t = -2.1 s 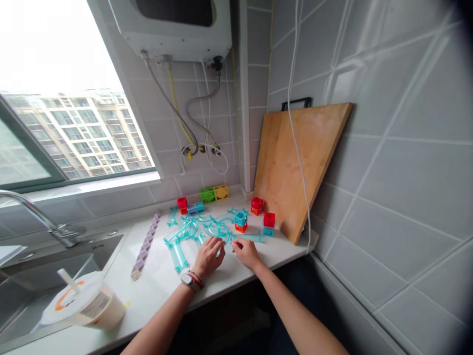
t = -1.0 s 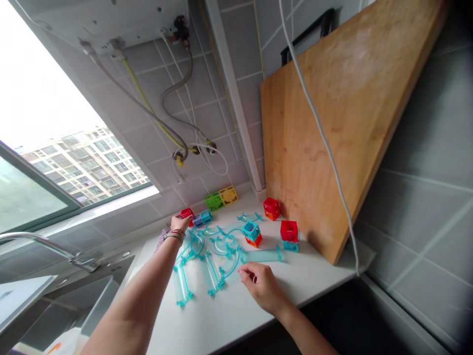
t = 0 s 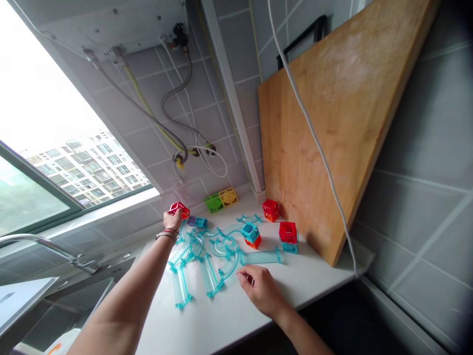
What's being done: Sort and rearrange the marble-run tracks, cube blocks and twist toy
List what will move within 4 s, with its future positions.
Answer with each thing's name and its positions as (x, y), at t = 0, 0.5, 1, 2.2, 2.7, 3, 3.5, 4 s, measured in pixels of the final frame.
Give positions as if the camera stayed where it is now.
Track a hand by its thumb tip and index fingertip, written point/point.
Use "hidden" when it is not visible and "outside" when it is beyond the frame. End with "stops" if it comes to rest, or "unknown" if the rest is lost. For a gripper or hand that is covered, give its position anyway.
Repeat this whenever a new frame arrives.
red cube block: (179, 210) (175, 206) (174, 213) (206, 273) (205, 306) (194, 313) (198, 314) (196, 323)
orange cube block: (186, 215) (185, 211) (184, 216) (222, 281) (230, 302) (237, 285) (234, 300) (234, 300)
right hand: (240, 275)/(236, 281) (240, 275)/(236, 280) (240, 274)/(236, 281) (234, 286)/(234, 261) (231, 298)/(232, 281) (237, 277)/(243, 261) (272, 268)/(270, 253) (289, 237)/(295, 216)

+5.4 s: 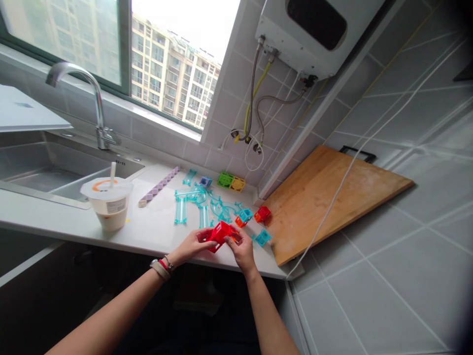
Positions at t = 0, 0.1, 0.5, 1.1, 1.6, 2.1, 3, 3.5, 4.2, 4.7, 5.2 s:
red cube block: (216, 238) (216, 238) (215, 245) (211, 244) (210, 243) (209, 242) (208, 238) (209, 236) (213, 248) stops
red cube block: (226, 232) (227, 232) (224, 236) (223, 239) (223, 238) (222, 239) (221, 242) (222, 238) (225, 252) stops
left hand: (217, 244)/(221, 232) (217, 244)/(221, 234) (219, 245)/(221, 242) (219, 241)/(219, 244) (219, 240)/(219, 241) (218, 240)/(221, 235) (213, 246)/(214, 232) (218, 244)/(215, 233) (215, 257)/(221, 245) stops
right hand: (226, 237)/(229, 226) (226, 238)/(229, 227) (228, 239)/(228, 231) (227, 243)/(229, 239) (226, 243)/(229, 240) (225, 243)/(228, 238) (219, 248)/(228, 236) (222, 243)/(225, 237) (266, 208)/(266, 204) (259, 213)/(256, 213) (259, 215)/(259, 217)

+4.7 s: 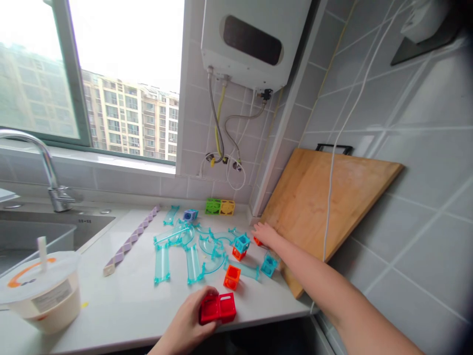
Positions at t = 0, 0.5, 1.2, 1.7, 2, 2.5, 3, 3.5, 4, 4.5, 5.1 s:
red cube block: (210, 310) (209, 310) (203, 302) (201, 297) (202, 300) (210, 304) (210, 302) (209, 298) (209, 299) (210, 297) (218, 305)
red cube block: (227, 307) (226, 307) (222, 299) (218, 295) (219, 299) (228, 305) (227, 304) (226, 300) (227, 301) (225, 300) (228, 306)
red cube block: (259, 231) hidden hidden (265, 238) (246, 300) (244, 307) stops
left hand: (211, 322)/(219, 300) (210, 324)/(219, 300) (215, 312)/(214, 292) (211, 307)/(210, 286) (212, 310)/(212, 288) (214, 318)/(218, 293) (215, 316)/(218, 294) (216, 314)/(216, 292) (218, 316)/(216, 293) (216, 317)/(216, 293) (223, 323)/(229, 294)
right hand: (258, 235)/(255, 236) (259, 237)/(259, 239) (261, 233)/(261, 234) (256, 243)/(259, 226) (242, 313)/(241, 285) (237, 318)/(236, 292) (238, 315)/(235, 290) (235, 316)/(233, 288) (232, 320)/(230, 290) (231, 320)/(229, 289) (234, 322)/(233, 283)

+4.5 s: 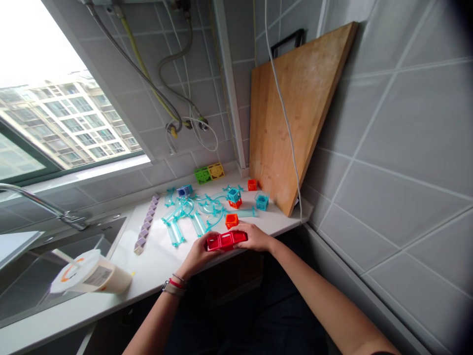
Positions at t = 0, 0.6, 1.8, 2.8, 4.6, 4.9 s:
red cube block: (214, 242) (222, 244) (185, 181) (192, 181) (197, 181) (197, 181)
red cube block: (226, 240) (228, 242) (183, 173) (190, 175) (194, 175) (194, 175)
red cube block: (239, 237) (240, 238) (181, 164) (188, 169) stops
left hand: (223, 251)/(220, 238) (228, 253)/(228, 235) (188, 176)/(180, 169) (193, 178)/(188, 173) (190, 179)/(183, 183) (188, 179)/(180, 182)
right hand: (234, 249)/(228, 232) (236, 250)/(230, 227) (240, 232)/(237, 225) (241, 238)/(237, 224) (242, 236)/(236, 228) (239, 232)/(235, 228)

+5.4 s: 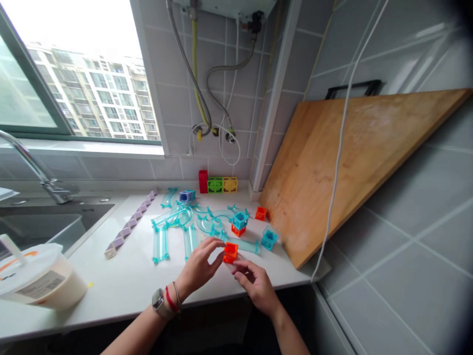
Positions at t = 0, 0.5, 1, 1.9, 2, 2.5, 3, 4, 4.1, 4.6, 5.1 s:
orange cube block: (231, 253) (231, 253) (231, 253) (233, 252) (232, 252) (230, 254) (228, 258) (226, 262) stops
orange cube block: (261, 213) (261, 213) (260, 215) (253, 240) (251, 249) (261, 256) (257, 259) (249, 253) (241, 248) (228, 251) (230, 250)
left hand: (223, 252)/(227, 249) (218, 260)/(225, 259) (220, 261)/(226, 258) (222, 262)/(231, 246) (223, 264)/(230, 244) (225, 264)/(230, 255) (225, 263)/(225, 254) (226, 271)/(226, 247) (226, 271)/(226, 246) (225, 270)/(221, 240) (226, 271)/(222, 240)
right hand: (236, 274)/(233, 266) (245, 259)/(244, 262) (258, 208)/(255, 202) (258, 238)/(255, 230) (257, 250)/(254, 242) (266, 248)/(261, 249) (260, 252)/(261, 255) (240, 262)/(245, 246) (235, 265)/(236, 246) (228, 264)/(223, 250) (230, 265)/(222, 254)

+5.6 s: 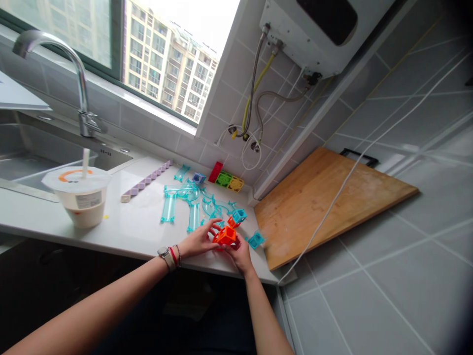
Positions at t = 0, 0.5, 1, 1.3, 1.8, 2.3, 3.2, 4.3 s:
orange cube block: (221, 240) (220, 245) (220, 245) (220, 246) (220, 247) (222, 243) (205, 167) (205, 171)
orange cube block: (228, 235) (228, 234) (227, 233) (227, 233) (226, 234) (225, 230) (208, 160) (206, 166)
left hand: (221, 245)/(223, 222) (221, 240)/(222, 222) (221, 239)/(222, 225) (221, 240)/(222, 225) (222, 243)/(225, 227) (223, 241)/(225, 225) (208, 168)/(205, 160) (206, 174)/(205, 167)
right hand: (223, 245)/(227, 231) (227, 242)/(224, 234) (229, 242)/(226, 232) (229, 243)/(227, 231) (227, 243)/(228, 230) (237, 235)/(232, 230) (231, 239)/(225, 236) (231, 239)/(226, 238)

